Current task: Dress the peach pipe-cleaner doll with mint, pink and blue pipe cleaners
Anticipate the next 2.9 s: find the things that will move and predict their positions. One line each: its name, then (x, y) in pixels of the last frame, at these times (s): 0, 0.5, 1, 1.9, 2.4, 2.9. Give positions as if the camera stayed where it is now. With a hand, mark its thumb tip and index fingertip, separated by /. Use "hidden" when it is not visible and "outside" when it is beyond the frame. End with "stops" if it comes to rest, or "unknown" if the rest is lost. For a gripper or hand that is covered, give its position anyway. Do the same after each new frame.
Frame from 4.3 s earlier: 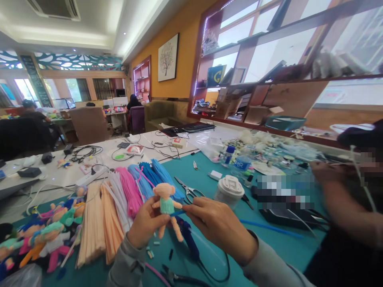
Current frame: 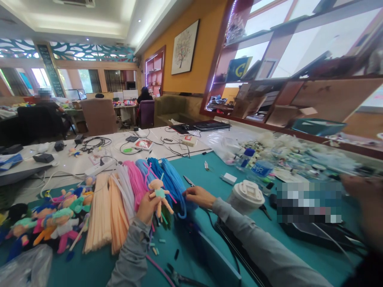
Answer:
right hand: (181, 196)/(181, 194) (176, 188)/(177, 186) (175, 189)/(175, 187) (176, 188)/(177, 186) (175, 186)/(176, 184) (173, 186)/(173, 185)

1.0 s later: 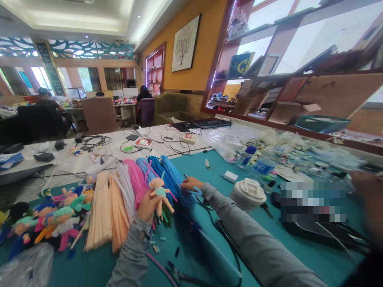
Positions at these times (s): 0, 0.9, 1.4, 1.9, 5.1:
peach pipe-cleaner doll with mint top: (160, 192) (160, 192) (160, 192) (160, 192) (141, 203)
left hand: (164, 193)/(163, 188) (165, 193)/(161, 189) (165, 193)/(162, 188) (165, 194)/(162, 189) (142, 204)/(146, 194)
right hand: (176, 187)/(176, 186) (176, 186)/(177, 184) (175, 185)/(177, 182) (174, 185)/(174, 183) (169, 262)/(174, 270)

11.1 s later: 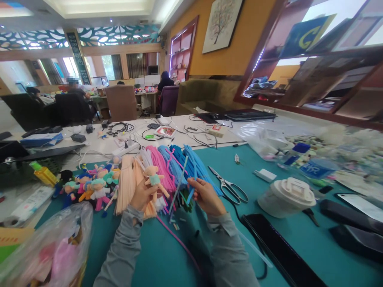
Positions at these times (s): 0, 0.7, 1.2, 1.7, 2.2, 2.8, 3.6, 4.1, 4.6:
deep blue pipe cleaner: (195, 175) (168, 160) (170, 161) (192, 157) (191, 161) (184, 161) (196, 164) (194, 166) (183, 168)
light blue pipe cleaner: hidden (181, 155) (183, 157) (198, 166) (201, 171) (199, 171) (210, 174) (206, 175) (196, 175)
left hand: (160, 185)/(158, 176) (163, 184)/(158, 176) (164, 190)/(160, 180) (162, 182)/(161, 179) (158, 177)/(159, 173) (161, 180)/(155, 171) (165, 184)/(159, 171) (163, 179)/(157, 170) (163, 179)/(160, 172)
right hand: (184, 177)/(189, 185) (164, 175)/(167, 179) (167, 175)/(169, 177) (173, 173)/(175, 175) (171, 170)/(173, 172) (169, 172)/(169, 172) (165, 173)/(167, 177) (165, 173)/(167, 178) (165, 174)/(172, 185)

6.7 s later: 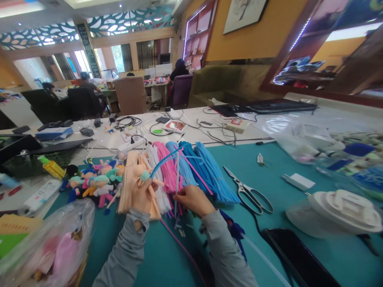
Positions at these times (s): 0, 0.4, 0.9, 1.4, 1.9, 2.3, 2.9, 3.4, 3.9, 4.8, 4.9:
peach pipe-cleaner doll with mint top: (145, 177) (145, 177) (133, 175) (126, 173) (133, 173) (138, 174) (140, 175) (141, 175) (143, 176) (155, 179) (157, 179)
deep blue pipe cleaner: (164, 159) (163, 159) (146, 150) (140, 141) (148, 145) (157, 149) (159, 150) (160, 152) (162, 153) (178, 163) (179, 163)
light blue pipe cleaner: (174, 157) (173, 155) (157, 155) (148, 135) (158, 141) (164, 147) (167, 148) (167, 152) (171, 151) (193, 158) (197, 158)
short mint pipe cleaner: (178, 179) (184, 177) (180, 178) (197, 161) hidden hidden hidden hidden hidden hidden hidden
pink pipe cleaner: (197, 172) (197, 172) (197, 172) (197, 172) (197, 172) (197, 172) (197, 172) (197, 172) (192, 174) (183, 166) (186, 165)
left hand: (153, 178)/(148, 175) (153, 178)/(148, 174) (139, 173)/(136, 175) (133, 172)/(128, 169) (140, 173)/(136, 173) (145, 174)/(141, 172) (147, 175)/(144, 173) (149, 176)/(147, 175) (151, 177)/(146, 175) (163, 181)/(158, 173) (165, 182)/(159, 173)
right hand: (177, 195)/(182, 204) (183, 187)/(181, 194) (187, 190)/(184, 192) (196, 180)/(195, 176) (183, 179)/(179, 170) (198, 181)/(196, 173) (197, 182)/(196, 175) (188, 190)/(187, 194) (199, 183)/(196, 176) (169, 178)/(171, 178) (169, 178)/(171, 177)

